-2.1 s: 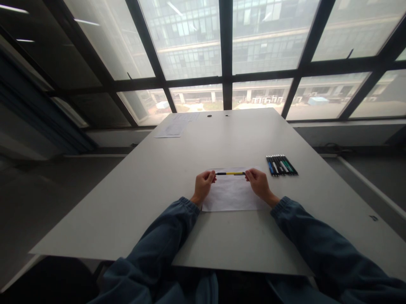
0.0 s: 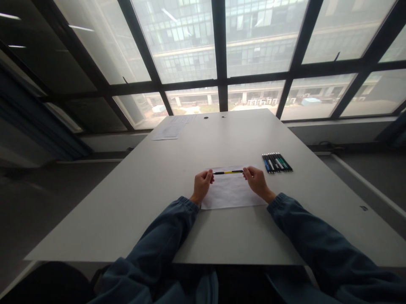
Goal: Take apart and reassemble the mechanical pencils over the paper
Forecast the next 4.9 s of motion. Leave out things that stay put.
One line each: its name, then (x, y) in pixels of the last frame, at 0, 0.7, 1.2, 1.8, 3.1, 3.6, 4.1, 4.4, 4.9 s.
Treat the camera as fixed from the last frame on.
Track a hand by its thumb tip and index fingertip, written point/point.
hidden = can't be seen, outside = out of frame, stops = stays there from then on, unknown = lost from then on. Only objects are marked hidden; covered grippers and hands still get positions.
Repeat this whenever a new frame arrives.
left hand: (212, 170)/(213, 180) (213, 171)/(214, 183) (214, 171)/(215, 182) (217, 173)/(217, 170) (217, 175)/(216, 172) (216, 173)/(215, 173) (216, 173)/(216, 173) (217, 174)/(217, 177) (217, 174)/(217, 179)

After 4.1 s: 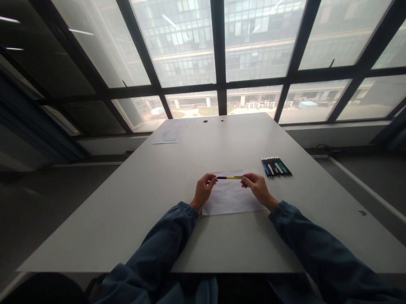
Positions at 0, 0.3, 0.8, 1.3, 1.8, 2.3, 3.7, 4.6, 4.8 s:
yellow and black mechanical pencil: (231, 177) (231, 178) (232, 177) (232, 178) (233, 177) (233, 177) (230, 180) (235, 178) (240, 175)
left hand: (217, 178)/(216, 178) (218, 178)/(218, 181) (218, 178)/(218, 184) (218, 179)/(218, 185) (220, 181)/(219, 175) (218, 178)/(219, 184) (216, 177)/(212, 189) (219, 181)/(220, 180) (216, 178)/(216, 177)
right hand: (243, 177)/(242, 177) (244, 177)/(243, 177) (244, 177)/(243, 177) (244, 177)/(243, 177) (245, 176)/(245, 176) (245, 177)/(244, 176) (242, 179)/(241, 178) (246, 176)/(245, 176) (251, 174)/(251, 174)

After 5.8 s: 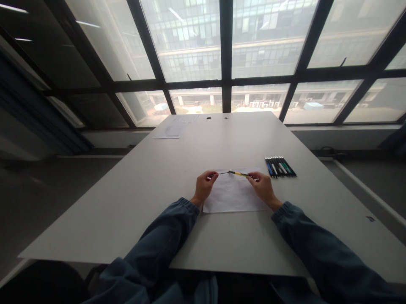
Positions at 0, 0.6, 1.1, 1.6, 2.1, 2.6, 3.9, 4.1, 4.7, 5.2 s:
thin inner lead tube: (221, 173) (225, 176) (231, 184) (236, 184) (238, 182) (238, 185) (238, 178) (238, 179) stops
left hand: (218, 174)/(218, 174) (221, 177)/(222, 177) (230, 185)/(231, 184) (227, 182)/(225, 178) (220, 183)/(225, 182) (227, 185)/(228, 177) (223, 179)/(223, 178) (224, 180)/(224, 179) (226, 182)/(225, 181) (227, 183)/(227, 182)
right hand: (247, 176)/(247, 175) (246, 177)/(245, 174) (234, 187)/(231, 186) (237, 185)/(235, 186) (238, 183)/(238, 185) (236, 186)/(235, 187) (244, 179)/(241, 179) (243, 180)/(240, 180) (241, 181)/(238, 182) (238, 183)/(236, 184)

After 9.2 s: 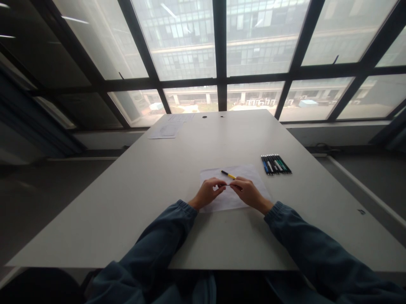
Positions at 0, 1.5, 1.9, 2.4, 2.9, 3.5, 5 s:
yellow and black mechanical pencil: (232, 177) (239, 171) (241, 169) (240, 173) (233, 177) (232, 177) (231, 180)
thin inner lead tube: (229, 185) (215, 171) (215, 171) (220, 175) hidden hidden hidden
left hand: (225, 188)/(227, 185) (211, 174)/(212, 175) (211, 175)/(212, 175) (214, 178)/(215, 178) (217, 180)/(218, 180) (218, 180)/(219, 178) (220, 183)/(221, 179)
right hand: (231, 186)/(229, 188) (244, 173)/(244, 174) (247, 171)/(247, 171) (247, 173)/(245, 173) (241, 177)/(240, 177) (240, 178)/(238, 178) (239, 180)/(237, 180)

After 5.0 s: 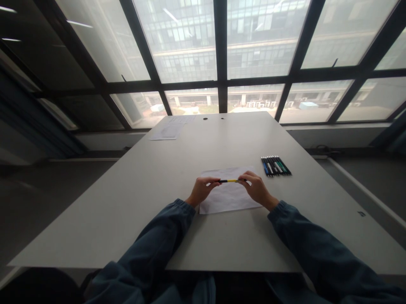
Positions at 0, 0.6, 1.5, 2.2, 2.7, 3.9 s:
left hand: (220, 183)/(221, 180) (220, 183)/(217, 179) (216, 176)/(216, 182) (219, 180)/(218, 180) stops

